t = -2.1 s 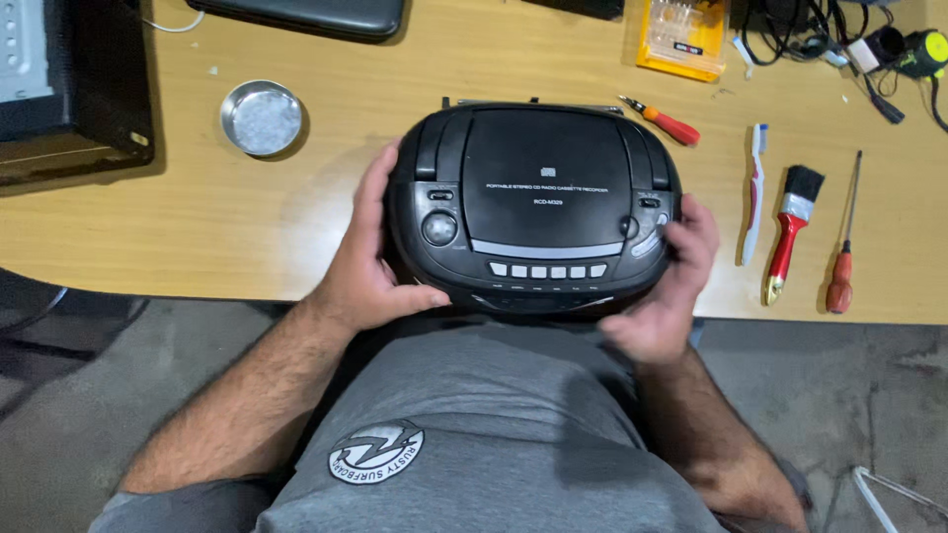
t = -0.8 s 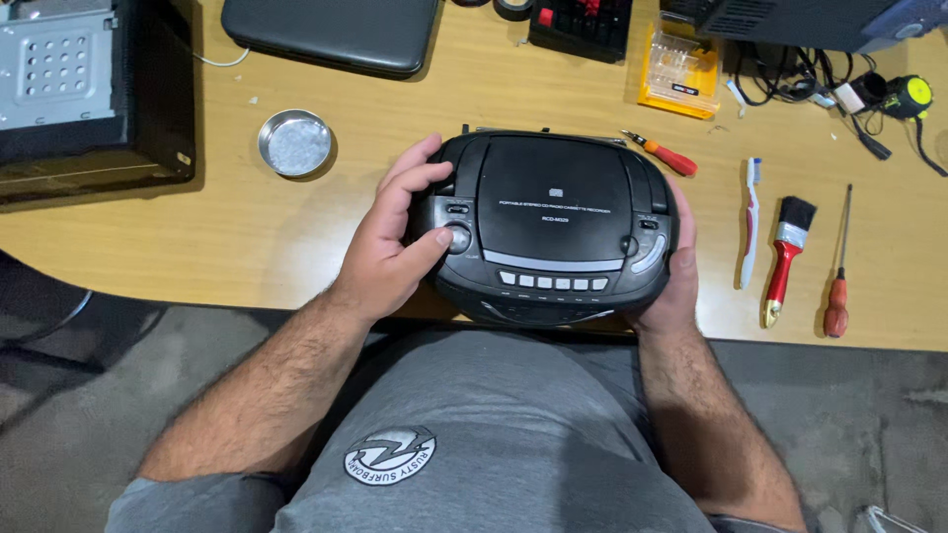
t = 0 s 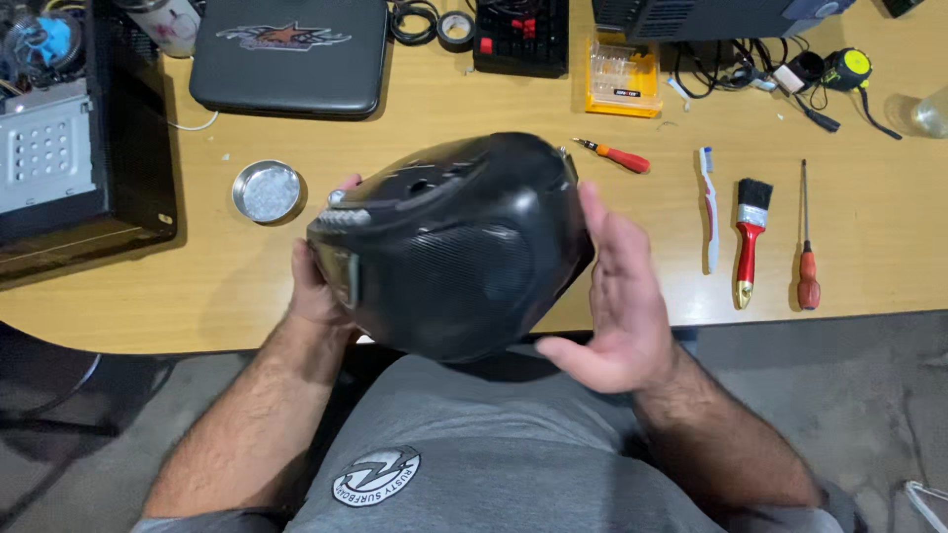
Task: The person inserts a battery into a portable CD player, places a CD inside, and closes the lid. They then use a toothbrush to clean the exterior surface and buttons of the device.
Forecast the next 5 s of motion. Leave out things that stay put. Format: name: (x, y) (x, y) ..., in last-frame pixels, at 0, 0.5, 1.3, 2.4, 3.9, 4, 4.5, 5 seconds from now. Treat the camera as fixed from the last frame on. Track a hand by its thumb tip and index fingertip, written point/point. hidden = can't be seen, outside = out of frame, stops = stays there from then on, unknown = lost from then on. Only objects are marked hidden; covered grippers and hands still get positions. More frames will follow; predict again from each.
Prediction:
black portable CD player: (449, 246) (470, 195) (504, 206) (506, 266) (489, 251) stops
left hand: (328, 242)/(362, 175) (304, 215)/(386, 210) (354, 253)/(420, 225) (318, 295)/(393, 192) (434, 350)/(379, 228) (441, 340)/(380, 227) (440, 350)/(380, 227) (435, 354)/(381, 229)
right hand: (530, 344)/(619, 207) (567, 282)/(622, 174) (635, 224)/(659, 162) (716, 332)/(681, 200) (447, 417)/(458, 253) (484, 475)/(419, 325) (503, 345)/(514, 228) (755, 244)/(766, 236)

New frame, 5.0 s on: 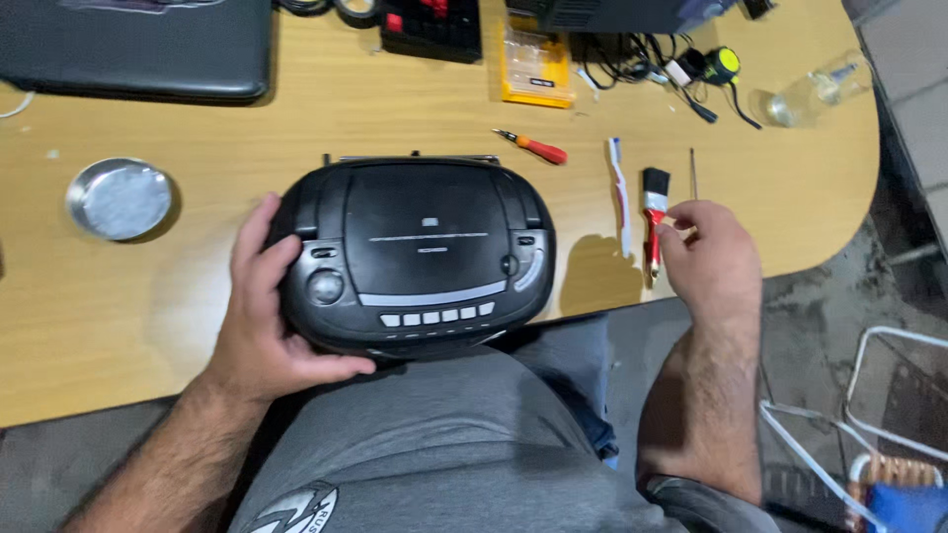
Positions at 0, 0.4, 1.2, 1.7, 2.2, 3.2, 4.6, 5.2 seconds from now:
white and pink toothbrush: (622, 197) (627, 191) (513, 232) (485, 196) (425, 239) (417, 197) (493, 200) (416, 205)
left hand: (369, 373)/(293, 241) (364, 372)/(295, 242) (347, 190)/(379, 157) (326, 186)/(370, 159) (323, 185)/(367, 165) (323, 182)/(366, 167) (315, 214)/(332, 218) (316, 224)/(339, 156)
right hand: (662, 227)/(669, 219) (624, 215)/(622, 194) (540, 250)/(532, 243) (543, 231)/(506, 229) (465, 263)/(497, 274) (487, 236)/(468, 212) (538, 236)/(540, 200) (485, 238)/(463, 221)

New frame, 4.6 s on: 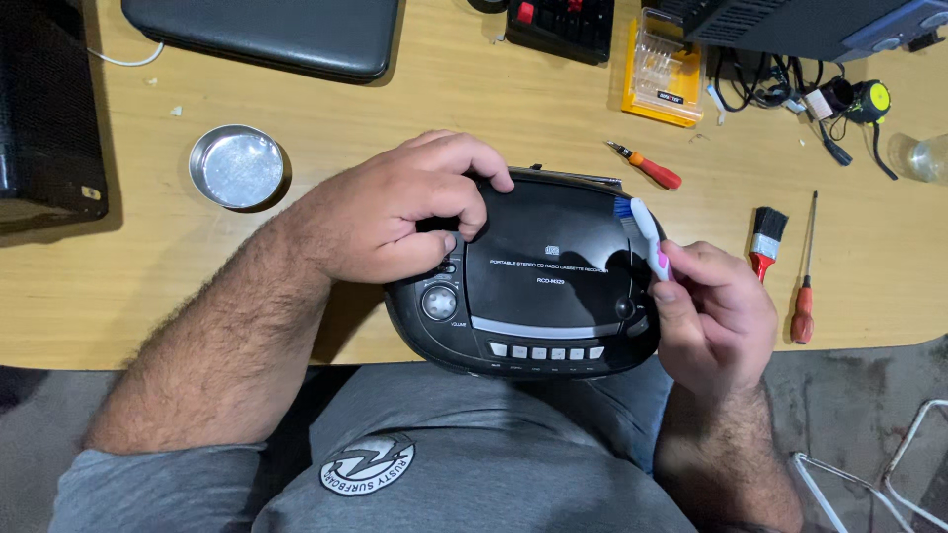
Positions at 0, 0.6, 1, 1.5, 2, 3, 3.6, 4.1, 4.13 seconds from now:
black portable CD player: (526, 274) (522, 275) (519, 275) (524, 272) (525, 271) (528, 270) (577, 286) stops
white and pink toothbrush: (662, 266) (571, 246) (556, 274) (647, 273) (660, 247) (713, 296) (683, 303) (672, 319) (672, 319)
left hand: (444, 230)/(463, 239) (442, 240)/(481, 175) (438, 241)/(489, 170) (447, 239)/(500, 174) (441, 243)/(499, 189) (523, 366)/(555, 224) (583, 320)/(643, 265) (608, 420)/(654, 373) (591, 397)/(635, 351)
right hand: (661, 285)/(672, 248) (602, 275)/(578, 252) (574, 284)/(561, 283) (660, 279)/(632, 271) (675, 258)/(661, 258) (712, 310)/(725, 290) (682, 321)/(686, 303) (671, 332)/(675, 311) (673, 334)/(678, 309)

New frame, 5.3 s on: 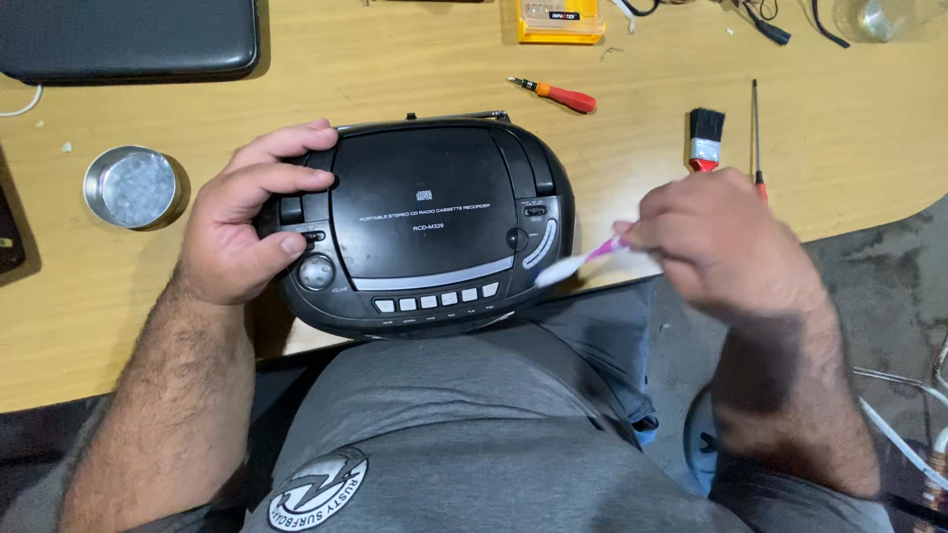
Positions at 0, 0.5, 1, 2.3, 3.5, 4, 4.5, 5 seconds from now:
black portable CD player: (415, 227) (418, 225) (417, 226) (432, 245) stops
white and pink toothbrush: (619, 241) (622, 230) (584, 265) (643, 294) (608, 331) (598, 318) (593, 325) (598, 340)
left hand: (305, 237)/(326, 180) (302, 233)/(325, 179) (301, 232)/(324, 178) (305, 276)/(327, 221) (397, 294)/(388, 214) (480, 359)/(493, 223) stops
right hand: (641, 233)/(620, 250) (637, 223)/(626, 228) (605, 239)/(591, 262) (616, 443)/(633, 315) (602, 376)/(594, 333) (592, 347)/(582, 319) (587, 363)/(583, 340) (583, 347)/(582, 333)

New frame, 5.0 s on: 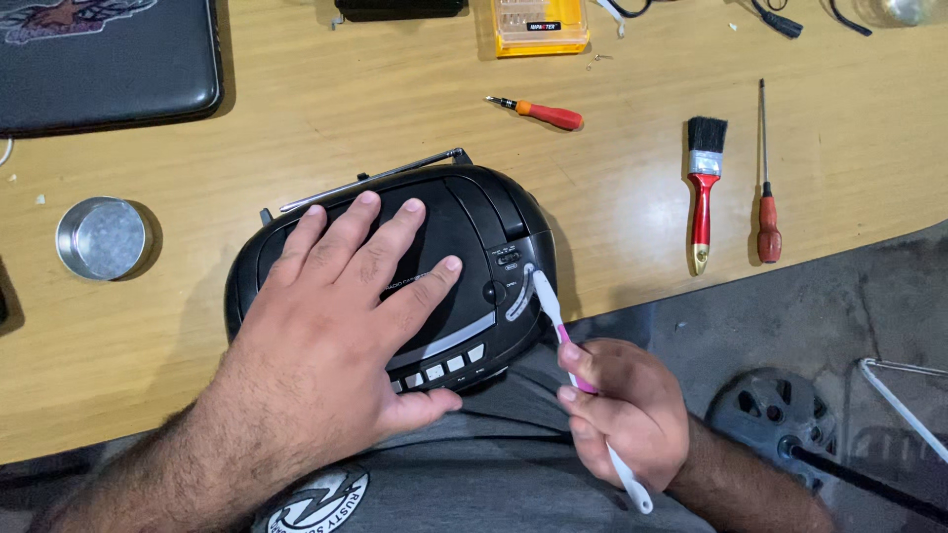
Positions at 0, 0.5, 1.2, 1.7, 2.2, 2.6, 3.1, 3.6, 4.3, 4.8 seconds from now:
black portable CD player: (391, 287) (393, 281) (391, 281) (394, 283) (400, 282) (402, 283) (418, 288) (418, 288) (389, 290) (399, 300)
white and pink toothbrush: (579, 378) (577, 352) (585, 359) (579, 361) (570, 327) (577, 277) (625, 295) (666, 351) (577, 331) (618, 388)
left hand: (447, 406)/(450, 269) (447, 405)/(451, 269) (444, 409)/(448, 271) (444, 409)/(449, 271) (445, 412)/(449, 270) (440, 411)/(446, 269) (512, 432)/(566, 288) (489, 369)/(488, 162) (258, 292)/(293, 207) (239, 280)/(297, 216)
right hand: (565, 384)/(561, 372) (573, 378)/(561, 362) (587, 388)/(577, 370) (573, 381)/(559, 368) (570, 360)/(558, 350) (575, 293)/(568, 306) (644, 316)/(615, 312) (690, 397)/(654, 378) (576, 347)/(560, 335) (636, 481)/(616, 420)

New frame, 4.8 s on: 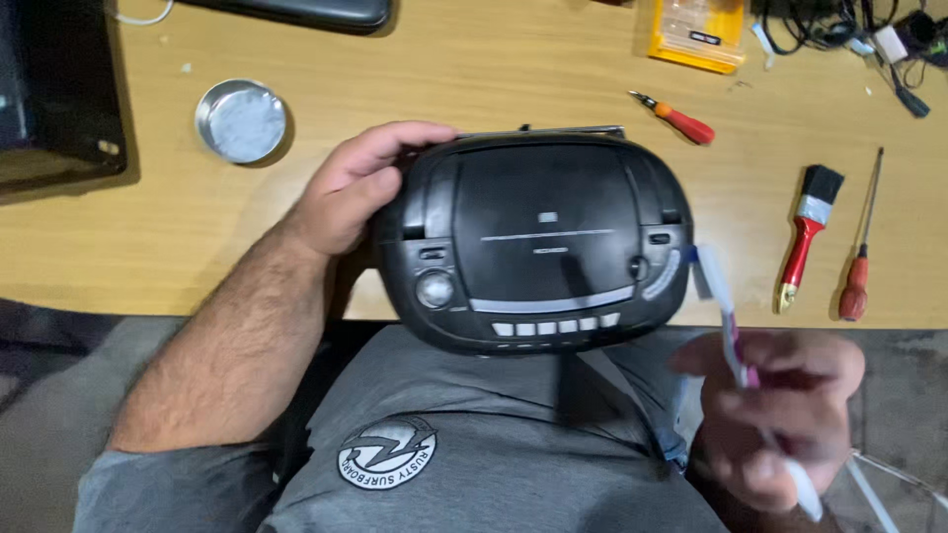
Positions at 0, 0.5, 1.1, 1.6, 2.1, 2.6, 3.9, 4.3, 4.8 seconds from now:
black portable CD player: (533, 241) (487, 241) (506, 240) (535, 236) (534, 237) (545, 240) stops
white and pink toothbrush: (745, 373) (524, 396) (632, 372) (596, 369) (579, 372) (594, 391) (507, 378) (498, 374) (501, 398)
left hand: (399, 173)/(448, 133) (386, 334)/(417, 139) (405, 335)/(435, 143) (400, 332)/(436, 139) (401, 333)/(435, 141) (437, 356)/(440, 166) (442, 359)/(435, 173) stops
right hand: (755, 458)/(728, 403) (539, 487)/(530, 415) (645, 390)/(659, 390) (612, 389)/(627, 388) (594, 391)/(604, 382) (598, 407)/(613, 401) (514, 402)/(538, 416) (502, 397)/(527, 415) (504, 411)/(528, 432)

